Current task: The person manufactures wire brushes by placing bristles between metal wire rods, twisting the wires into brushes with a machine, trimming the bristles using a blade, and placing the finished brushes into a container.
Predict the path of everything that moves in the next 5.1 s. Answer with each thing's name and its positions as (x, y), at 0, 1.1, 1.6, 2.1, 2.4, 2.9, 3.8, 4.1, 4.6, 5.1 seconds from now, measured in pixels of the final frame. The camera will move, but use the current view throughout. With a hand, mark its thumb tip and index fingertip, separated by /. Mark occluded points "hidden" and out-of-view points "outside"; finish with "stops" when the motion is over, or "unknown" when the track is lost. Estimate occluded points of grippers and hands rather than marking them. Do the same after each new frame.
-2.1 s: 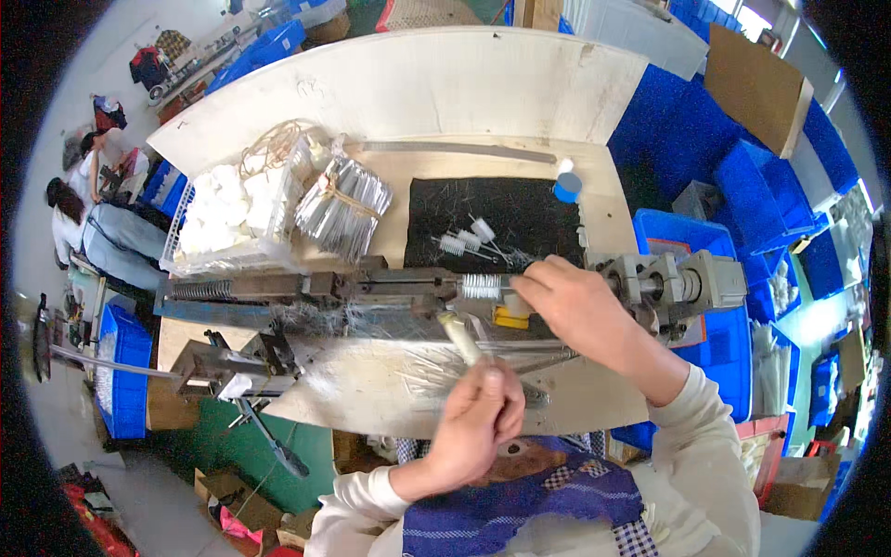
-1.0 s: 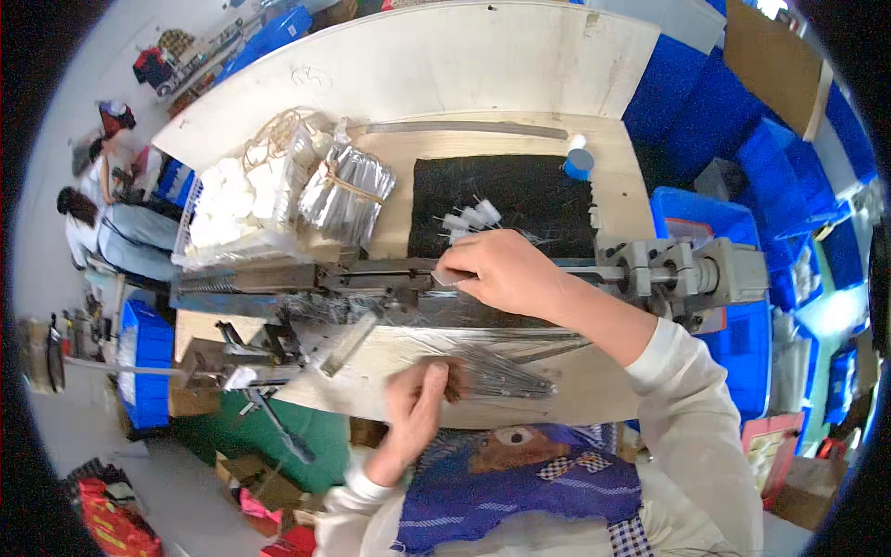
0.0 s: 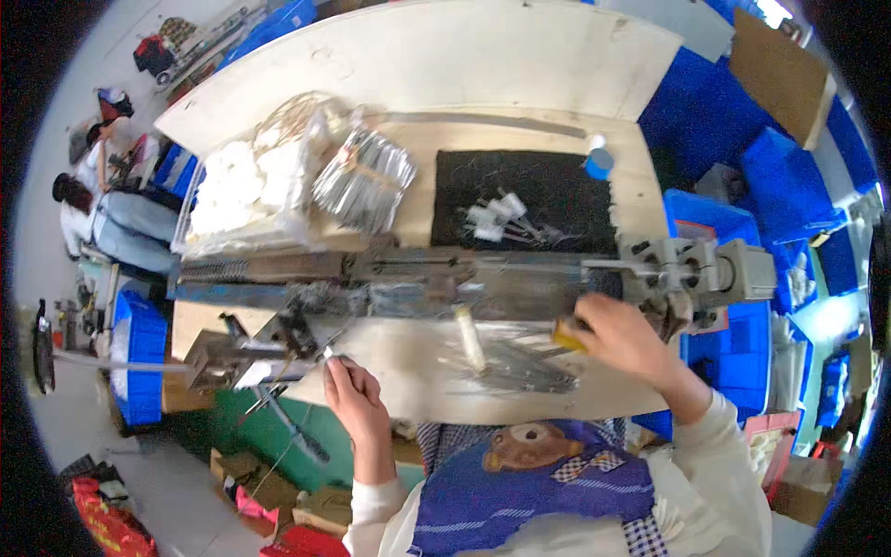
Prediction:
yellow grooved block: (568, 337) (527, 272) (504, 270) (498, 255) (504, 264) (524, 284) (543, 311) stops
small flat metal blade: hidden hidden (512, 256) (497, 270) (550, 250) hidden hidden (585, 292) (548, 293) (532, 283)
pale clamp lever handle: (471, 341) (471, 341) (471, 341) (471, 341) (471, 341) (471, 341) (471, 341) (471, 341) (414, 340) (372, 351)
white bristle wire brush: (330, 354) (508, 269) (503, 273) (504, 270) (504, 268) (515, 270) (515, 270) (515, 270) (519, 275) (488, 235)
left hand: (338, 356)/(354, 368) (493, 265)/(540, 263) (443, 273)/(516, 257) (444, 264)/(521, 257) (426, 274)/(502, 267) (482, 288)/(513, 278) (373, 417)/(328, 387) (473, 376)/(475, 367) (393, 335)/(419, 341) (570, 293)/(560, 300)
right hand: (572, 329)/(585, 313) (527, 255)/(516, 248) (530, 270)/(518, 251) (523, 276)/(512, 260) (566, 274)/(557, 240) (572, 397)/(567, 385) (622, 358)/(626, 343) (585, 308)/(577, 291) (572, 299)/(562, 282) (562, 267)/(567, 256)

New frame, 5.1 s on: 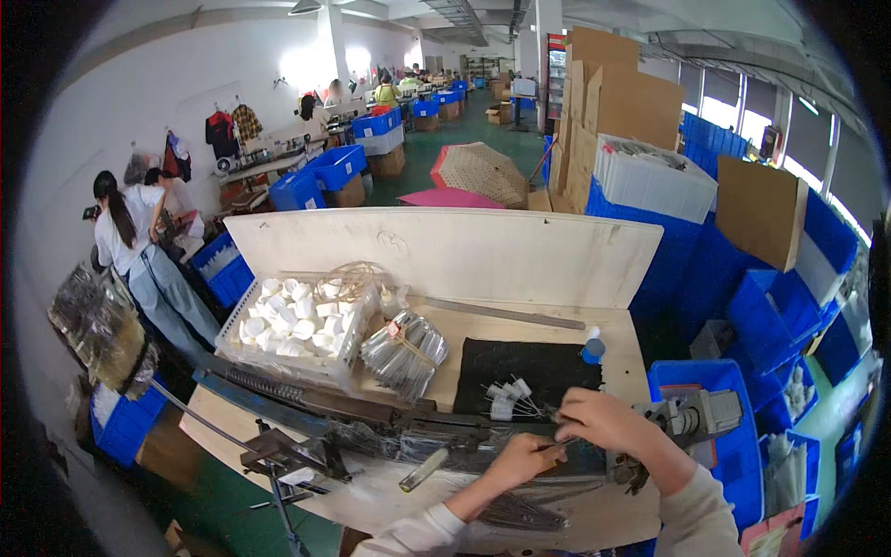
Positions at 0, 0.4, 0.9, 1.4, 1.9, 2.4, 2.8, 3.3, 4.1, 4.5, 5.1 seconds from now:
yellow grooved block: (544, 464) (544, 464) (544, 464) (544, 464) (542, 468) (544, 468) (575, 486) (533, 429) (518, 435) (518, 427) (522, 427)
small flat metal blade: (537, 441) (528, 435) (533, 473) (537, 508) hidden hidden hidden hidden (512, 426) (522, 420) hidden
pale clamp lever handle: (423, 471) (423, 471) (454, 470) (493, 471) stops
white bristle wire brush: hidden hidden hidden hidden (366, 483) (513, 463) (526, 425) (523, 423) (512, 429) (520, 426) (525, 423)
left hand: (566, 450)/(558, 456) (504, 453)/(507, 441) (462, 452)/(489, 466) (357, 519)/(323, 506) (367, 500)/(374, 501) (512, 479)/(513, 495) (524, 431)/(538, 445) (516, 428)/(539, 440) (475, 431)/(528, 422) (477, 422)/(531, 419) (465, 424)/(520, 422)
right hand: (561, 430)/(565, 422) (528, 441)/(521, 428) (513, 440)/(503, 429) (543, 500)/(530, 486) (553, 460)/(550, 450) (552, 469)/(552, 454) (596, 472)/(588, 461) (536, 421)/(528, 418) (536, 428)/(526, 420) (541, 433)/(533, 426) (567, 450)/(557, 415)

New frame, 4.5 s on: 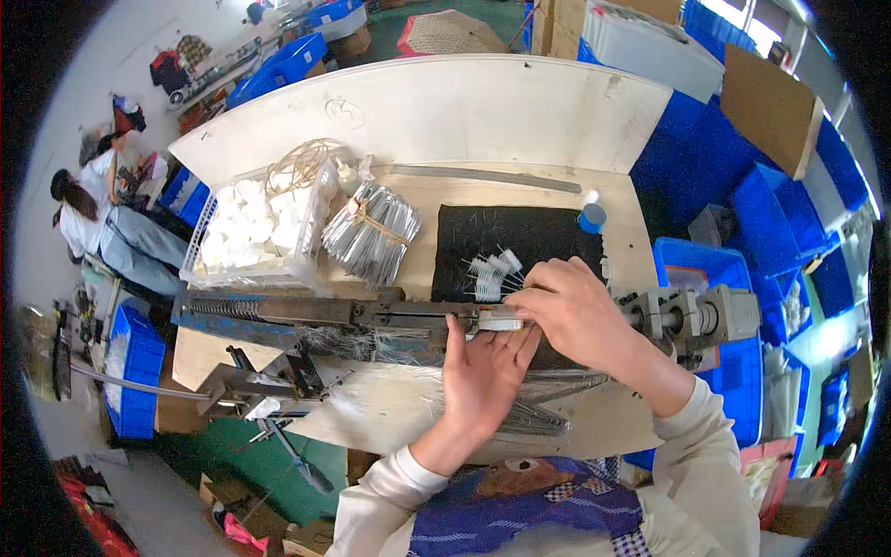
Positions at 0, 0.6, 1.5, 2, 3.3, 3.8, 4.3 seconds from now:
yellow grooved block: (498, 319) (502, 319) (543, 353) (543, 353) (543, 353) (539, 354) (534, 355)
small flat metal blade: (503, 311) hidden hidden hidden (544, 336) (492, 324) (536, 399)
pale clamp lever handle: (470, 381) (470, 381) (470, 381) (470, 381) (470, 381) (408, 376) (467, 378)
dark dispenser lever handle: (313, 476) (313, 476) (274, 468) (311, 476) stops
white bristle wire brush: (498, 322) (499, 322) (488, 288) stops
left hand: (447, 316)/(515, 306) (431, 320)/(500, 312) (285, 459)/(239, 446) (523, 464)/(515, 422) (512, 338)/(507, 327) (388, 341)/(421, 365) (378, 386)/(388, 404)
right hand: (527, 327)/(516, 318) (561, 348)/(545, 302) (628, 408)/(629, 392) (560, 400)/(563, 394) (553, 331)/(551, 326) (502, 331)/(490, 314) (537, 382)/(531, 371)

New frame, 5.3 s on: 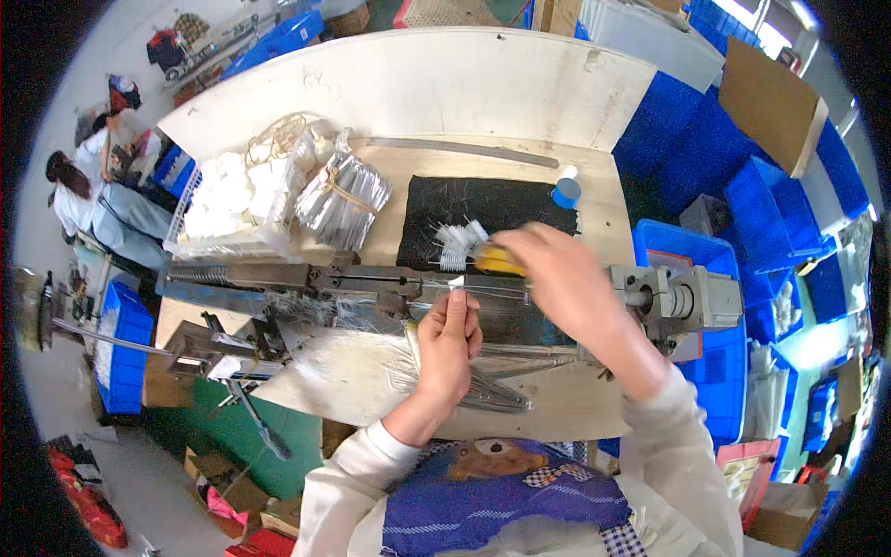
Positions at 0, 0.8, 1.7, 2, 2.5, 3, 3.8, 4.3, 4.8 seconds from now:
yellow grooved block: (497, 259) (451, 284) (454, 284) (455, 284) (486, 303) (502, 317) (502, 317) (502, 317) hidden
small flat metal blade: hidden hidden (468, 248) hidden hidden hidden (552, 353) (496, 313) (476, 304)
pale clamp lever handle: (414, 343) (414, 343) (414, 343) (414, 343) (414, 343) (414, 343) (414, 343) (368, 338) (338, 339)
dark dispenser lever handle: (274, 443) (274, 443) (274, 443) (274, 443) (274, 443) (241, 437) (269, 439) stops
white bristle wire brush: (457, 283) (457, 291) (450, 284) (451, 283) (464, 282) (464, 282) (464, 282) (469, 289) (452, 247)
left hand: (455, 290)/(474, 308) (400, 284)/(475, 279) (398, 284)/(468, 278) (389, 282)/(454, 276) (448, 309)/(474, 299) (242, 436)/(207, 419) (464, 406)/(466, 397) (330, 349)/(352, 342) (524, 317)/(519, 328)
right hand: (527, 265)/(515, 250) (491, 290)/(477, 249) (482, 264)/(484, 245) (514, 323)/(506, 284) (499, 410)/(493, 391) (469, 396)/(468, 386) (541, 384)/(532, 354) (513, 315)/(504, 300) (511, 282)/(514, 270)

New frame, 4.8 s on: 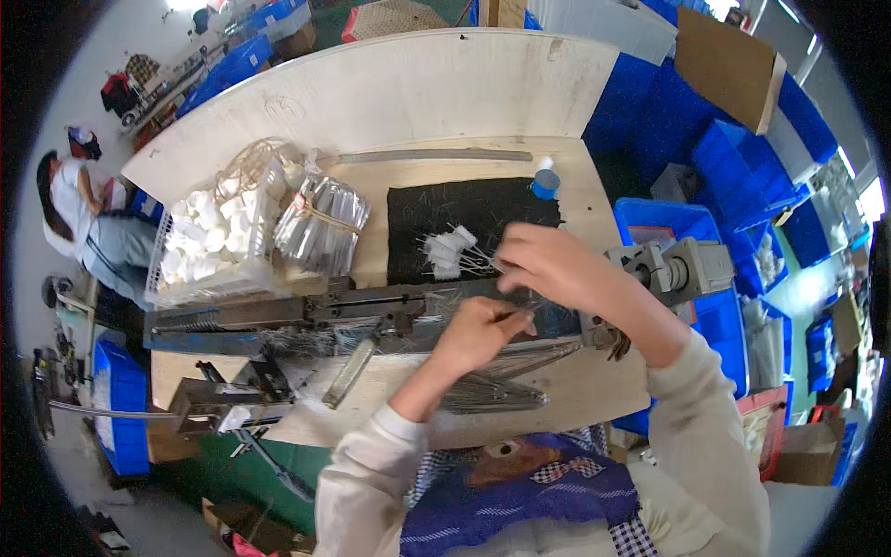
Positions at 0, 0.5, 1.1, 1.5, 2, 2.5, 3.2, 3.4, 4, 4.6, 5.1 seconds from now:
yellow grooved block: hidden hidden hidden (506, 309) (594, 326) (480, 297) (450, 302) (457, 304) (455, 295) (472, 306) (494, 322)
small flat metal blade: (479, 310) (457, 304) (453, 329) hidden hidden hidden (455, 291) (445, 295) (486, 243) (512, 336) (525, 388)
pale clamp lever handle: (348, 373) (348, 373) (426, 371) (430, 364) stops
dark dispenser lever handle: (294, 485) (294, 485) (294, 485) (294, 485) (294, 485) (294, 485) (294, 485) (294, 485) (294, 485) (294, 485) (260, 452)
white bristle wire brush: hidden hidden hidden hidden (502, 293) (464, 290) (463, 304) (452, 306) (454, 297) (462, 295) (462, 295)
left hand: (528, 316)/(523, 327) (444, 366)/(432, 350) (429, 380)/(432, 382) (296, 385)/(311, 384) (501, 300)/(515, 322) (458, 298)/(480, 317) (407, 309)/(474, 286) (405, 309)/(465, 284) (388, 308)/(459, 291) (427, 310)/(464, 300) (284, 453)/(242, 442)
right hand: (510, 282)/(512, 270) (463, 308)/(443, 295) (463, 323)/(445, 306) (522, 297)/(513, 279) (595, 307)/(604, 301) (490, 291)/(471, 278) (486, 300)/(465, 283) (472, 298)/(463, 284) (512, 276)/(499, 242) (522, 390)/(515, 373) (535, 399)/(524, 385)

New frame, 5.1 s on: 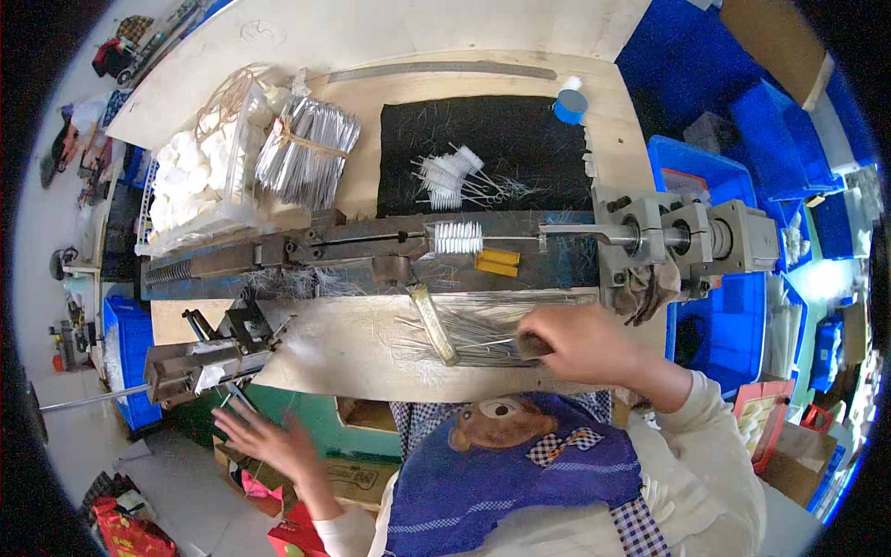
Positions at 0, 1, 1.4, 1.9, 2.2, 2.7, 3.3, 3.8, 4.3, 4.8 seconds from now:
yellow grooved block: (497, 262) (497, 262) (497, 262) (497, 262) (497, 262) (497, 262) (514, 271) (524, 277) (616, 272) (473, 231)
small flat metal blade: (529, 345) (500, 263) (486, 265) (467, 269) (579, 180) (449, 238) (441, 262) hidden hidden hidden
pale clamp lever handle: (433, 324) (433, 312) (312, 338) (312, 338) (312, 338) (354, 332) (398, 327) stops
dark dispenser lever handle: (248, 409) (277, 442) stops
white bristle wire brush: (457, 237) (459, 237) (449, 164) (437, 176) stops
tuft of white bristles: hidden hidden hidden hidden hidden hidden hidden hidden (476, 230) (454, 226)
thin folded metal wire: (490, 343) (488, 349) (486, 352) (438, 242) (513, 278) (412, 240) (400, 242) (484, 236) stops
left hand: (273, 406)/(228, 402) (467, 351)/(489, 373) (461, 370)/(462, 364) (425, 269)/(424, 264) (486, 295)/(485, 297) (391, 290)/(392, 278) (430, 316)/(425, 317) (284, 341)/(298, 350) (474, 239)/(498, 262) (448, 241)/(487, 257)
right hand: (539, 359)/(527, 342) (526, 266)/(520, 249) (492, 189)/(492, 185) (475, 261)/(458, 246) (539, 203)/(524, 177) (458, 249)/(441, 227) (452, 271)/(441, 254) (538, 276)/(543, 257) (626, 264)/(632, 250) (476, 222)/(467, 212)

